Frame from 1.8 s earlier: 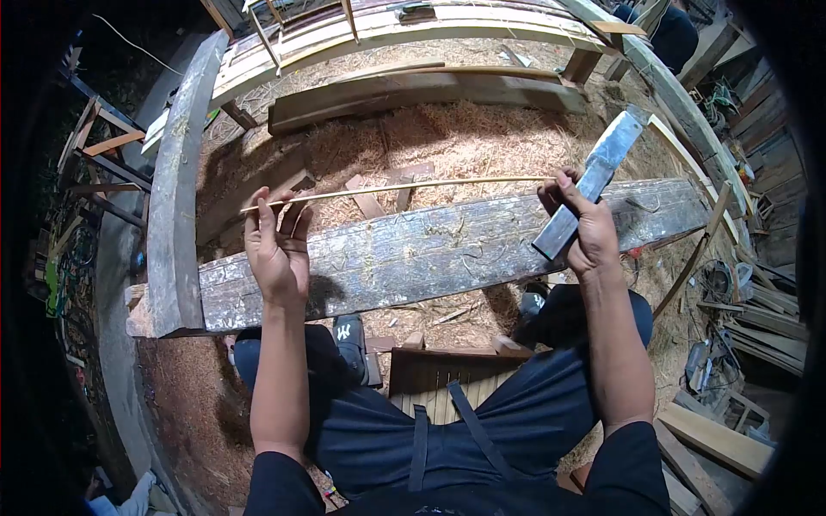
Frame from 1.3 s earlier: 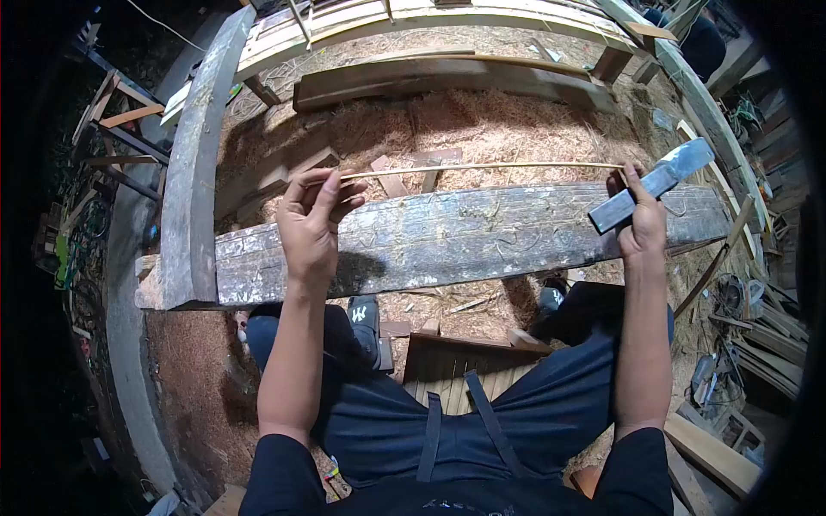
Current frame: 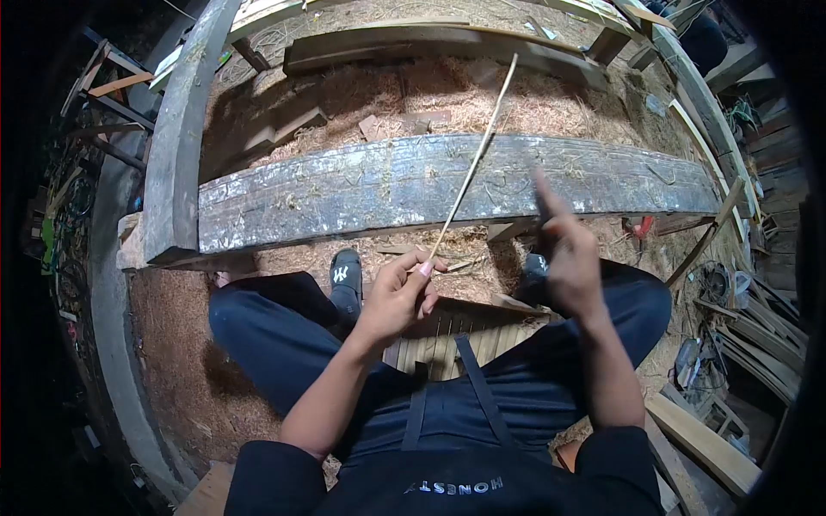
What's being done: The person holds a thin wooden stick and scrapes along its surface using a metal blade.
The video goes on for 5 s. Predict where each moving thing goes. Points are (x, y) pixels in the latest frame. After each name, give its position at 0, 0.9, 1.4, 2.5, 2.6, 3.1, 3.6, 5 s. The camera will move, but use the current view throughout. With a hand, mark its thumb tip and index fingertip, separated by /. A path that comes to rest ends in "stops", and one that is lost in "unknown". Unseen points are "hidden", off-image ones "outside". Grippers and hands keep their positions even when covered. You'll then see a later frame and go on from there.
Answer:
thin wooden stick: (479, 155) (476, 170) (476, 172) (458, 214) (457, 211) (473, 189) (477, 177) (476, 181)
metal cleaver blade: (547, 219) (436, 272) (441, 257) (556, 181) (549, 184) (435, 255) (436, 268) (450, 255)
left hand: (432, 262)/(444, 269) (433, 284)/(438, 294) (435, 273)/(444, 289) (384, 310)/(396, 323) (386, 304)/(397, 317) (404, 289)/(417, 295) (419, 287)/(431, 299) (426, 286)/(434, 306)
right hand: (539, 224)/(538, 190) (466, 304)/(449, 270) (471, 288)/(456, 254) (565, 211)/(568, 188) (558, 210)/(560, 186) (464, 290)/(452, 255) (464, 298)/(452, 262) (475, 285)/(465, 252)

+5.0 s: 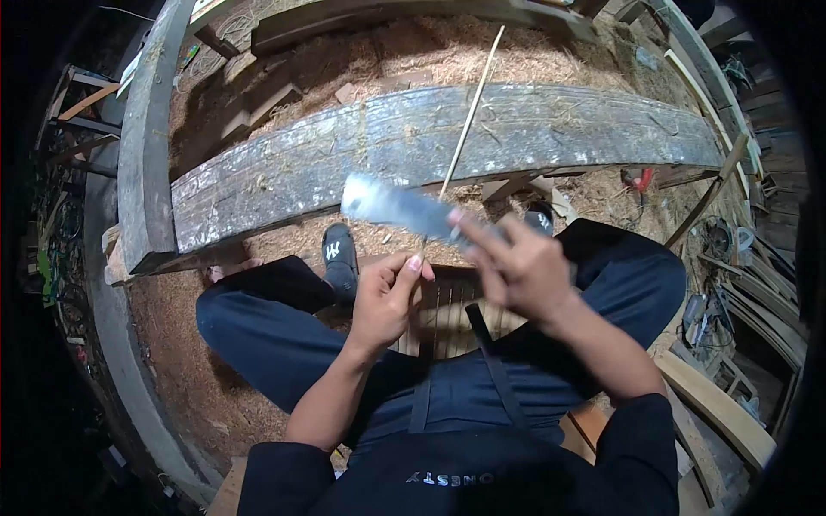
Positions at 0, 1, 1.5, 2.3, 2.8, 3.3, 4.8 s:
thin wooden stick: (463, 135) (470, 130) (470, 153) (474, 154) (435, 221) (450, 191) (491, 123)
metal cleaver blade: (441, 221) (432, 232) (492, 157) (494, 169) (527, 132) (470, 159) (453, 203)
left hand: (418, 258)/(429, 280) (423, 255)/(435, 258) (419, 264)/(431, 271) (418, 278)/(433, 293) (355, 348)/(364, 367) (384, 297)/(399, 309) (440, 231)/(453, 244)
right hand: (473, 252)/(458, 216) (466, 265)/(448, 226) (516, 197)/(512, 159) (515, 207)/(510, 168) (544, 165)/(543, 137) (506, 203)/(493, 163) (487, 241)/(473, 202)

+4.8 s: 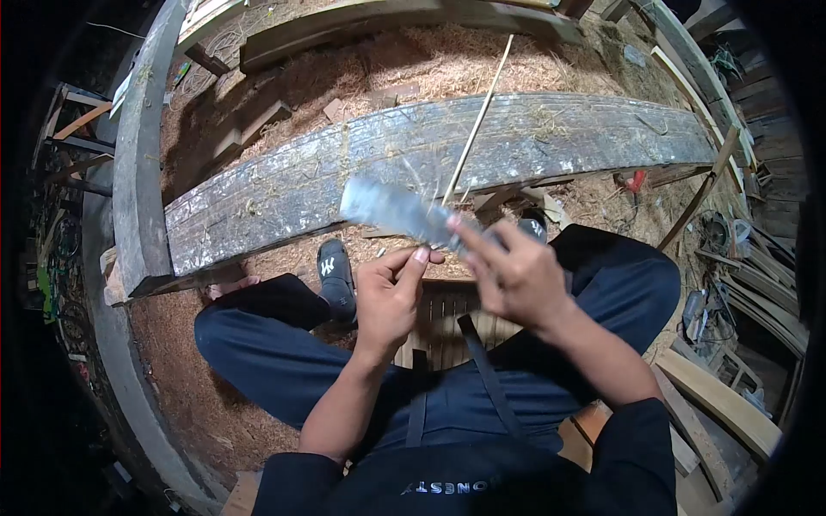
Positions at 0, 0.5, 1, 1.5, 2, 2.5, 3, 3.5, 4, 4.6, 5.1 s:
thin wooden stick: (471, 139) (472, 139) (490, 150) (470, 151) (467, 148) (462, 156) (465, 154) (313, 108) hidden (222, 15) (349, 89)
metal cleaver blade: (435, 223) (435, 237) (539, 141) (541, 173) (560, 172) (579, 165) (575, 183) (583, 169) (633, 140) (627, 118) (608, 119)
left hand: (423, 251)/(438, 262) (421, 251)/(439, 264) (424, 268)/(438, 274) (415, 256)/(416, 249) (409, 252)/(416, 236) (378, 255)/(404, 228) (408, 250)/(405, 228) (155, 250)/(181, 207) unknown
right hand: (470, 259)/(454, 222) (468, 270)/(451, 236) (554, 180)/(553, 143) (522, 188)/(505, 194) (561, 170)/(538, 178) (567, 177)/(568, 159) (571, 178)/(560, 175) (582, 180)/(590, 129) (628, 163)/(642, 119) (618, 144)/(619, 103) (609, 133)/(586, 117)

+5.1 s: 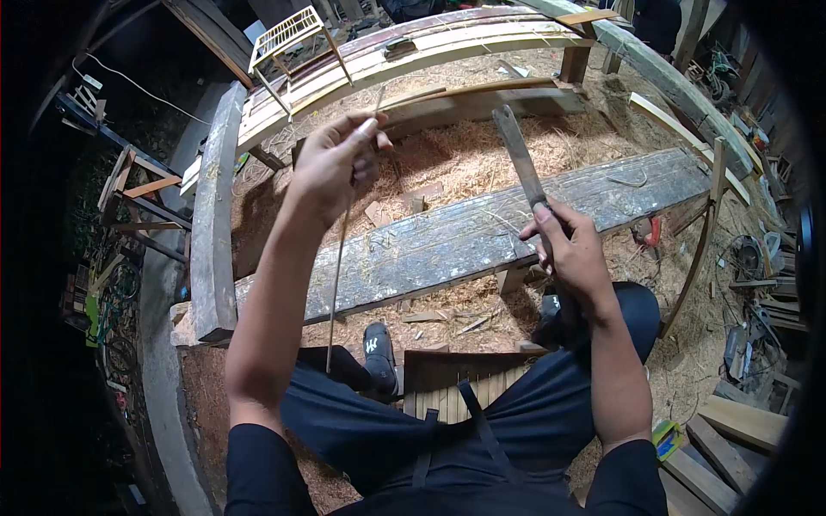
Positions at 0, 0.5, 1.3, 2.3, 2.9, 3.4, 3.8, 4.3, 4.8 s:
thin wooden stick: (345, 226) (394, 321) (398, 365) (400, 371) (391, 373) (391, 368) (380, 361) (381, 363) (388, 368)
metal cleaver blade: (538, 203) (508, 260) (434, 295) (450, 273) (429, 297) (402, 312) (418, 284) (400, 309) (400, 315)
left hand: (371, 124)/(385, 121) (430, 236)/(442, 233) (426, 306)/(432, 300) (424, 308)/(435, 310) (423, 306)/(430, 308) (413, 353)/(415, 333) (402, 318)/(418, 314) (406, 326)/(408, 327) (405, 330)/(408, 323)
right hand: (536, 215)/(524, 205) (494, 253)/(485, 228) (451, 319)/(443, 292) (462, 293)/(458, 266) (445, 317)/(437, 287) (428, 330)/(408, 298) (440, 310)/(427, 274) (422, 332)/(405, 297) (419, 337)/(402, 302)

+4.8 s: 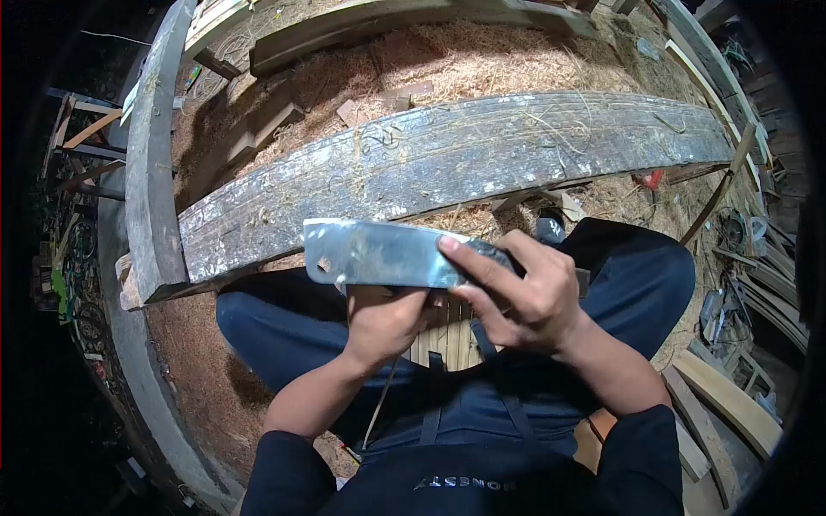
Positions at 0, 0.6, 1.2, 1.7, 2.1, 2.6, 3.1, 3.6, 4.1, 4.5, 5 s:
metal cleaver blade: (436, 257) (440, 254) (453, 241) (445, 255) (450, 249) (454, 241) (457, 235) (446, 255) (454, 237) (489, 192) (453, 246)
left hand: (429, 273)/(435, 263) (435, 274)/(444, 264) (443, 270)/(452, 264) (444, 272)/(450, 265) (441, 268)/(450, 267) (447, 271)/(453, 262) (444, 274)/(451, 272) (447, 279)/(446, 270) (441, 277)/(449, 268) (444, 257)/(453, 247) (435, 255)/(452, 265)
right hand: (461, 288)/(446, 238) (469, 278)/(455, 228) (474, 275)/(464, 223) (468, 283)/(452, 237) (471, 281)/(458, 232) (473, 276)/(463, 224) (476, 270)/(468, 219) (465, 287)/(453, 238) (481, 272)/(467, 223) (503, 227)/(501, 176) (474, 280)/(479, 245)

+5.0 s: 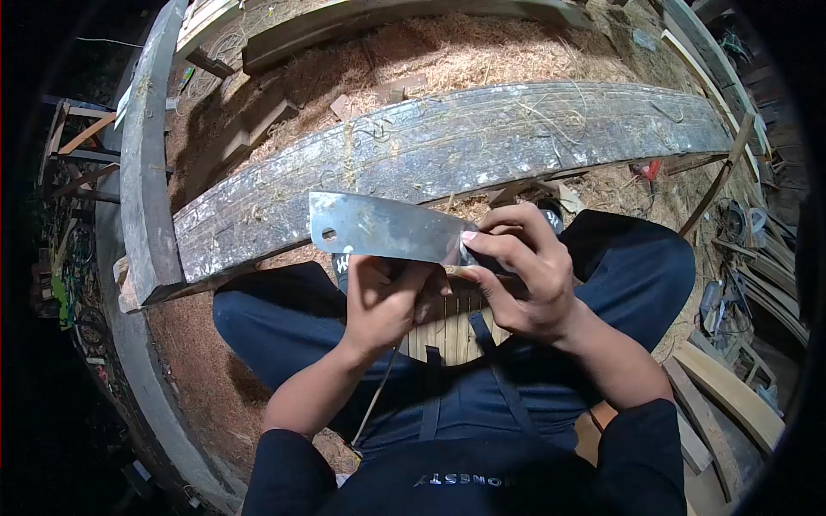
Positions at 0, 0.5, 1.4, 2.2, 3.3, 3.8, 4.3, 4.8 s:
metal cleaver blade: (445, 239) (439, 246) (435, 240) (446, 237) (457, 217) (442, 249) (474, 196) (540, 172)
left hand: (427, 248)/(445, 259) (429, 274)/(436, 272) (424, 258)/(436, 268) (445, 262)/(448, 265) (437, 269)/(451, 263) (434, 274)/(448, 272) (441, 265)/(455, 266) (427, 242)/(450, 240)
right hand: (468, 273)/(472, 237) (460, 279)/(463, 249) (461, 271)/(462, 247) (464, 267)/(468, 241) (466, 261)/(474, 240) (462, 275)/(469, 250) (478, 245)/(485, 223) (567, 160)/(523, 193)

